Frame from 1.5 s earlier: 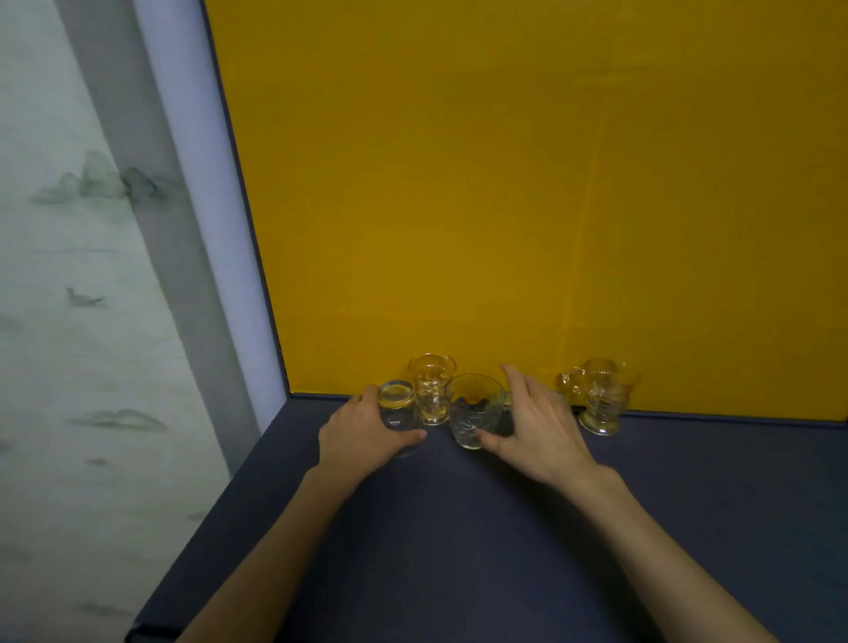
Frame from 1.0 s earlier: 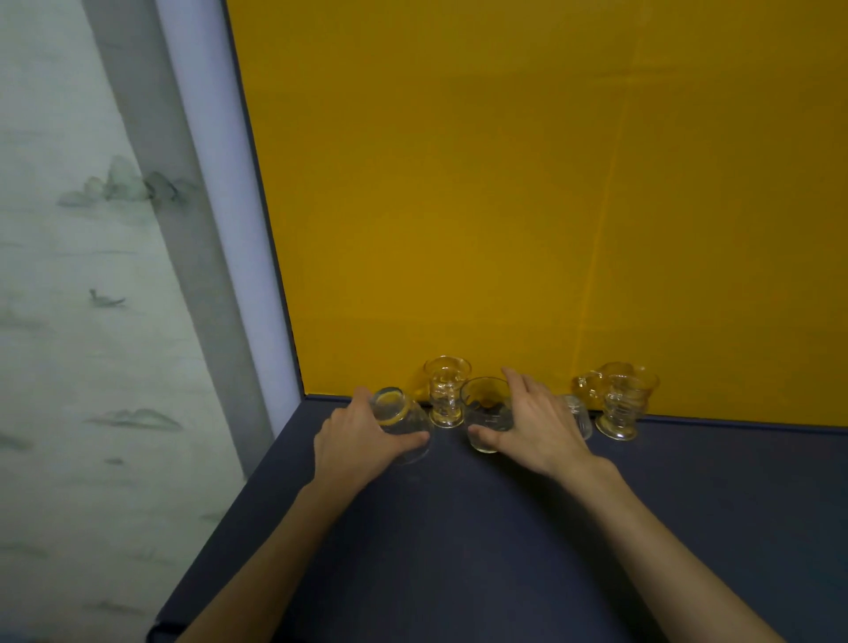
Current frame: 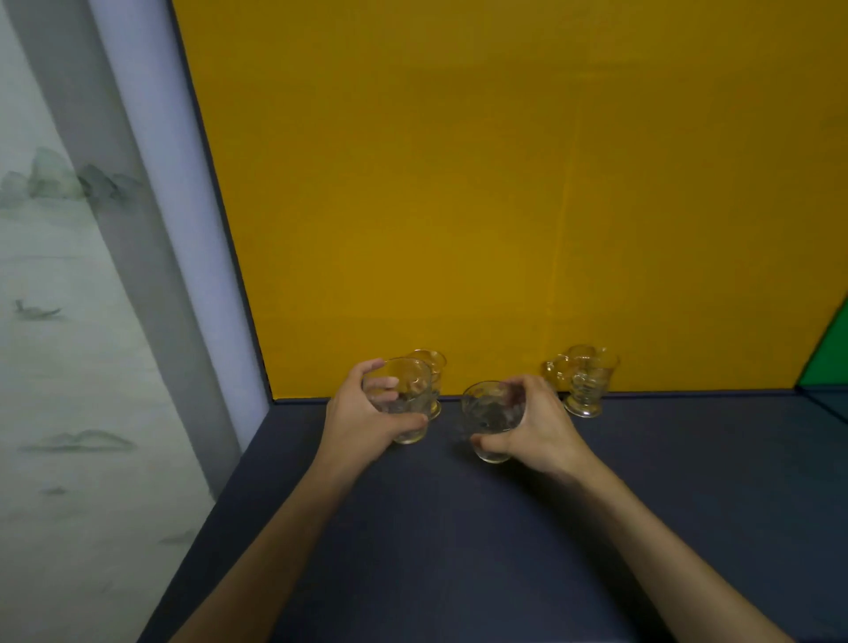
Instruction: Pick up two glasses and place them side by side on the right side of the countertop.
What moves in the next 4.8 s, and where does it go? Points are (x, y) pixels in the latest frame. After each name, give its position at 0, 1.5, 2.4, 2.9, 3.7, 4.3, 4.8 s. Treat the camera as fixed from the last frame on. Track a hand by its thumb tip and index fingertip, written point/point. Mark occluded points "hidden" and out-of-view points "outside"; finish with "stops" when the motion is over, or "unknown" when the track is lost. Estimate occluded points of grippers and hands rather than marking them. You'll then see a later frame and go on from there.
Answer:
clear glass tumbler: (405, 399) outside outside outside outside outside outside
clear glass tumbler: (492, 420) outside outside outside outside outside outside
left hand: (431, 421)/(387, 363) outside outside outside outside outside outside
right hand: (469, 439)/(501, 384) outside outside outside outside outside outside

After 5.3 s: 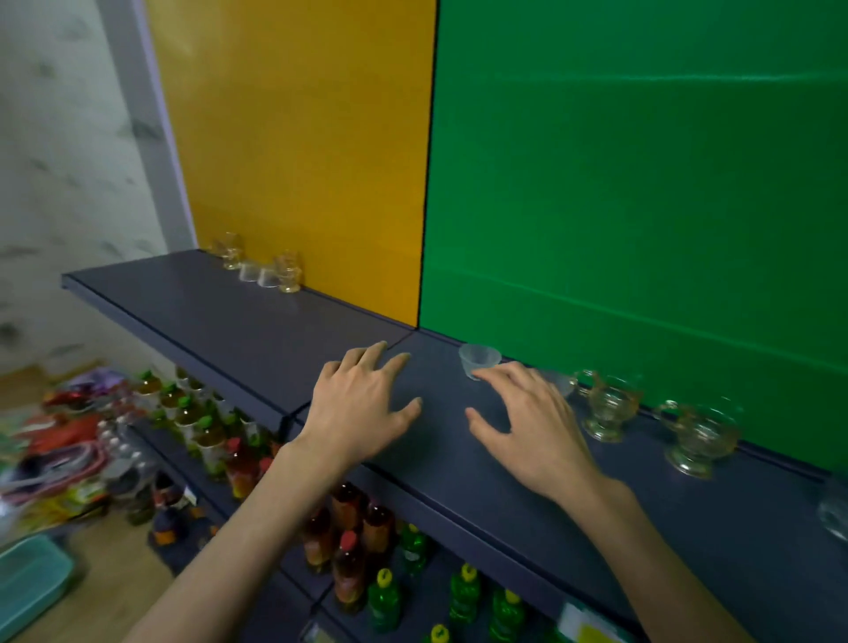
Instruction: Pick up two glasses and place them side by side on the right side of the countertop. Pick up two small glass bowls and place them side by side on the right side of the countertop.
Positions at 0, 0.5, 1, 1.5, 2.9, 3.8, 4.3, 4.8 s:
small ribbed glass bowl: (249, 272) (249, 272) (249, 272) (249, 272) (221, 249) (254, 254) (285, 301) (373, 384)
amber handled glass: (289, 272) (289, 272) (289, 272) (289, 272) (276, 266) (257, 270) (259, 329) (341, 457)
left hand: (424, 394)/(409, 343) (235, 328)/(229, 292) (184, 287)/(185, 261) (216, 266)/(222, 247) (223, 253)/(224, 240) (243, 266)/(266, 241) (270, 324)/(297, 288) (362, 420)/(386, 366)
right hand: (468, 404)/(474, 365) (281, 322)/(296, 296) (241, 284)/(256, 266) (257, 265)/(279, 252) (263, 260)/(289, 262) (257, 274)/(276, 263) (262, 324)/(294, 329) (348, 447)/(386, 451)

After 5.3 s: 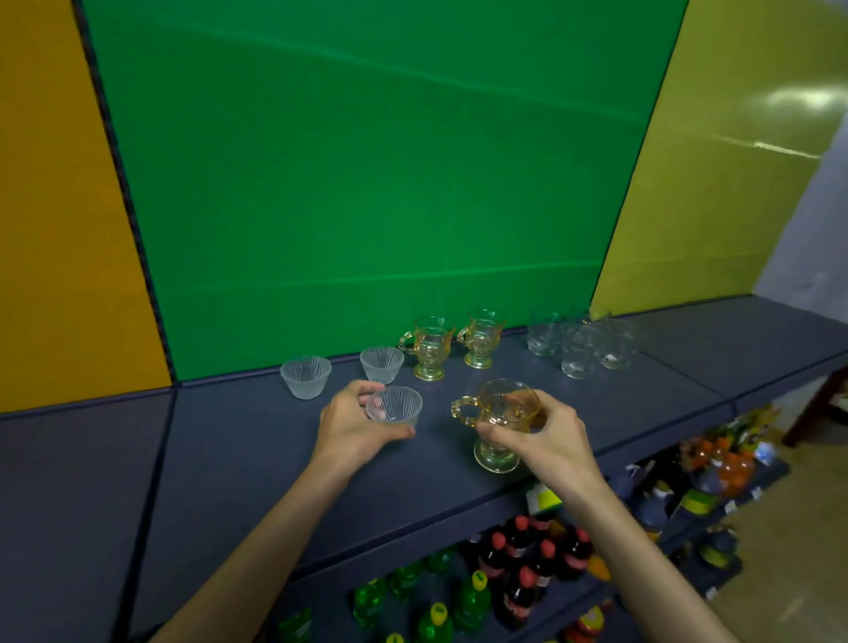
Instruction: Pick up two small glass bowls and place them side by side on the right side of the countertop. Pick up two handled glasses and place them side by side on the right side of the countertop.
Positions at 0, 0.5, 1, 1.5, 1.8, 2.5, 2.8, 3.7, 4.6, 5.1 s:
amber handled glass: (505, 423) (519, 376) stops
left hand: (413, 431)/(386, 390) (417, 415)/(385, 378) (455, 389)/(413, 365) (471, 382)/(421, 362) (418, 398)/(365, 362) outside unknown
right hand: (477, 427)/(501, 407) (500, 380)/(522, 358) (515, 375)/(530, 354) (519, 356)/(523, 318) (446, 372)/(433, 334) outside outside outside outside outside

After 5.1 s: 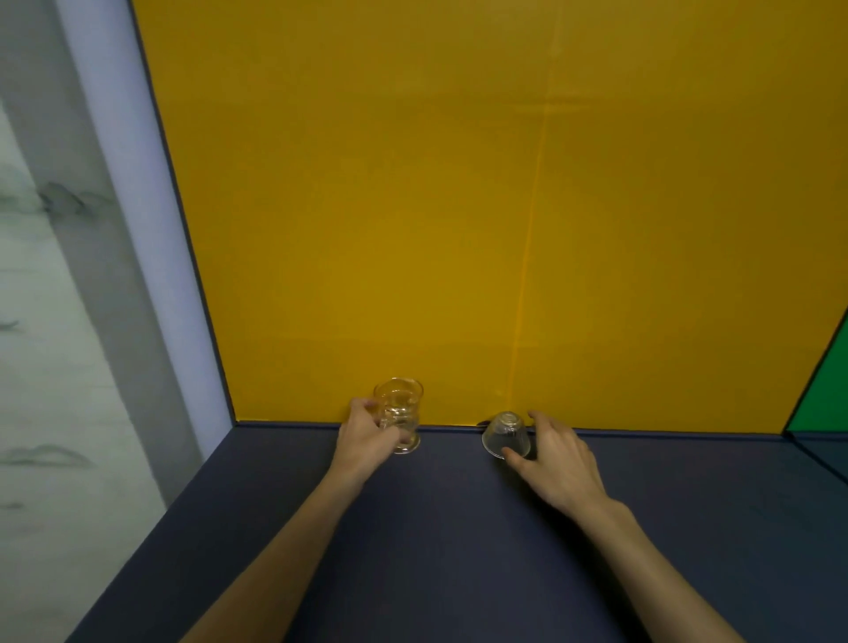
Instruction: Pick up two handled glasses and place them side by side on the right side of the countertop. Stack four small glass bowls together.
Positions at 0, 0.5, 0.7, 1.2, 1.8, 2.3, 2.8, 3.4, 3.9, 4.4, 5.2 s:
small ribbed glass bowl: (506, 436) (506, 435) (498, 443) (529, 429) (807, 510) outside outside outside outside outside outside
amber handled glass: (399, 414) (402, 414) (403, 409) (429, 424) (681, 475) outside outside outside outside outside outside
left hand: (413, 436)/(379, 405) (430, 424)/(395, 403) (430, 418)/(401, 392) (454, 444)/(427, 405) (725, 504)/(676, 453) outside outside outside outside outside outside
right hand: (503, 446)/(529, 412) (488, 449)/(515, 428) (477, 457)/(511, 436) (503, 448)/(538, 410) (766, 527)/(826, 468) outside outside outside outside outside outside

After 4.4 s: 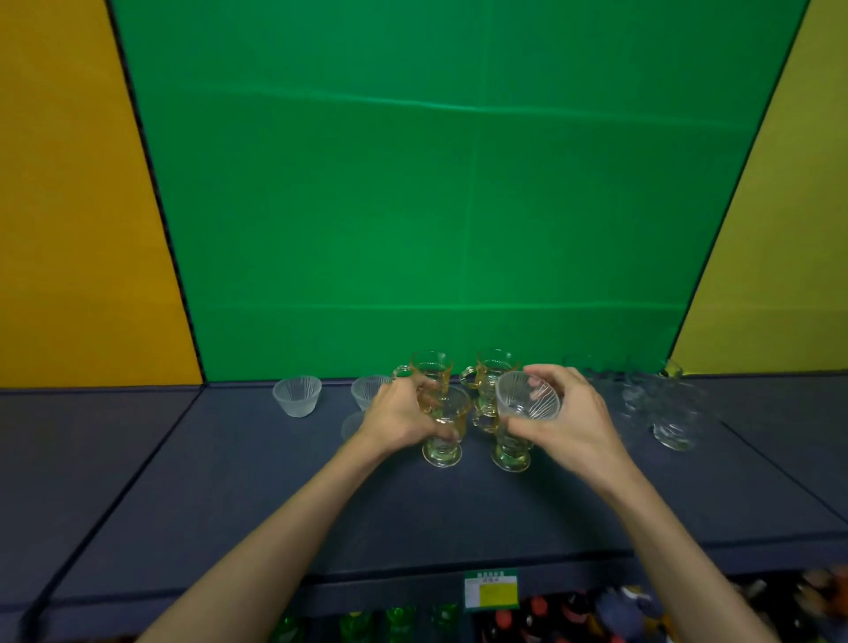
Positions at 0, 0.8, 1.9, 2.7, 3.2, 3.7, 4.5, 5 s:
small ribbed glass bowl: (355, 430) (355, 430) (355, 430) (355, 430) (355, 430) (355, 430) (291, 462) (264, 480)
small ribbed glass bowl: (527, 399) (321, 406) (287, 438) (287, 438) (287, 438) (287, 438) (238, 459) (209, 477)
small ribbed glass bowl: (297, 395) (297, 395) (297, 395) (306, 393) (289, 374) (285, 416) (232, 451) (204, 470)
small ribbed glass bowl: (370, 392) hidden hidden (364, 392) (357, 387) (356, 418) (286, 453) (257, 471)
left hand: (463, 440)/(435, 386) (262, 408)/(251, 371) (270, 375)/(263, 342) (314, 395)/(300, 375) (299, 379)/(287, 348) (298, 419)/(284, 383) (236, 478)/(223, 418) (202, 499)/(189, 444)
right hand: (501, 423)/(520, 369) (292, 429)/(316, 377) (293, 388)/(322, 356) (344, 404)/(365, 380) (331, 402)/(351, 364) (324, 444)/(351, 399) (255, 486)/(283, 426) (223, 510)/(270, 442)

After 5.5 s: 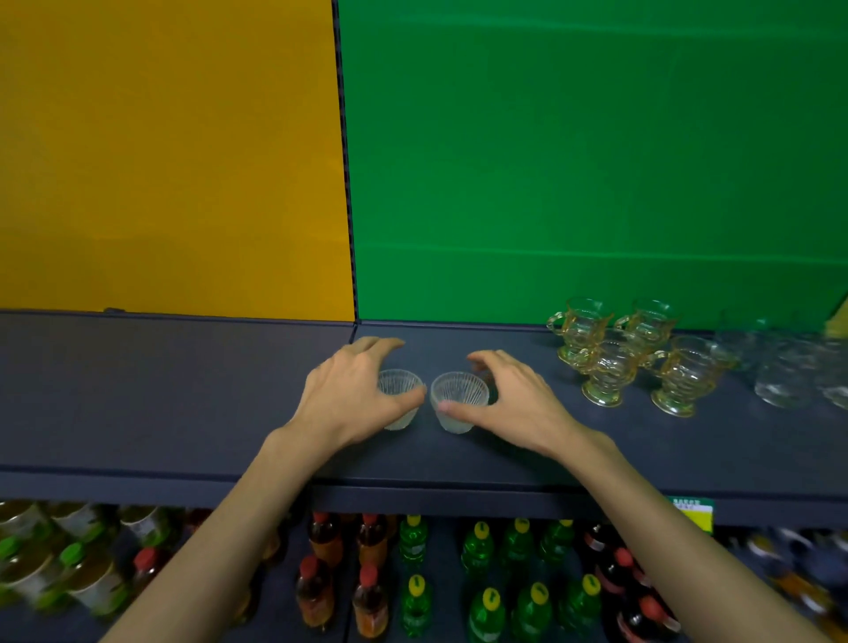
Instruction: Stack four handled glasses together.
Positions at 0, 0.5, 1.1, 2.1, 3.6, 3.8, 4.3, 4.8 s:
amber handled glass: (685, 377) (685, 377) (685, 377) (685, 394) (676, 412) stops
amber handled glass: (608, 373) (608, 373) (623, 368) (616, 391) (608, 407) stops
amber handled glass: (648, 330) (648, 330) (648, 330) (648, 330) (648, 330) (649, 331) (645, 333) (656, 345)
left hand: (426, 382)/(402, 333) (571, 355)/(545, 298) (656, 369)/(600, 322) (651, 411)/(604, 379) (614, 335)/(565, 297) (608, 338)/(558, 301) (610, 343)/(575, 314) (609, 359)/(582, 326)
right hand: (437, 403)/(466, 354) (600, 349)/(611, 321) (713, 370)/(736, 320) (691, 412)/(701, 385) (680, 336)/(690, 311) (658, 334)/(673, 305) (644, 337)/(656, 317) (662, 355)/(665, 329)

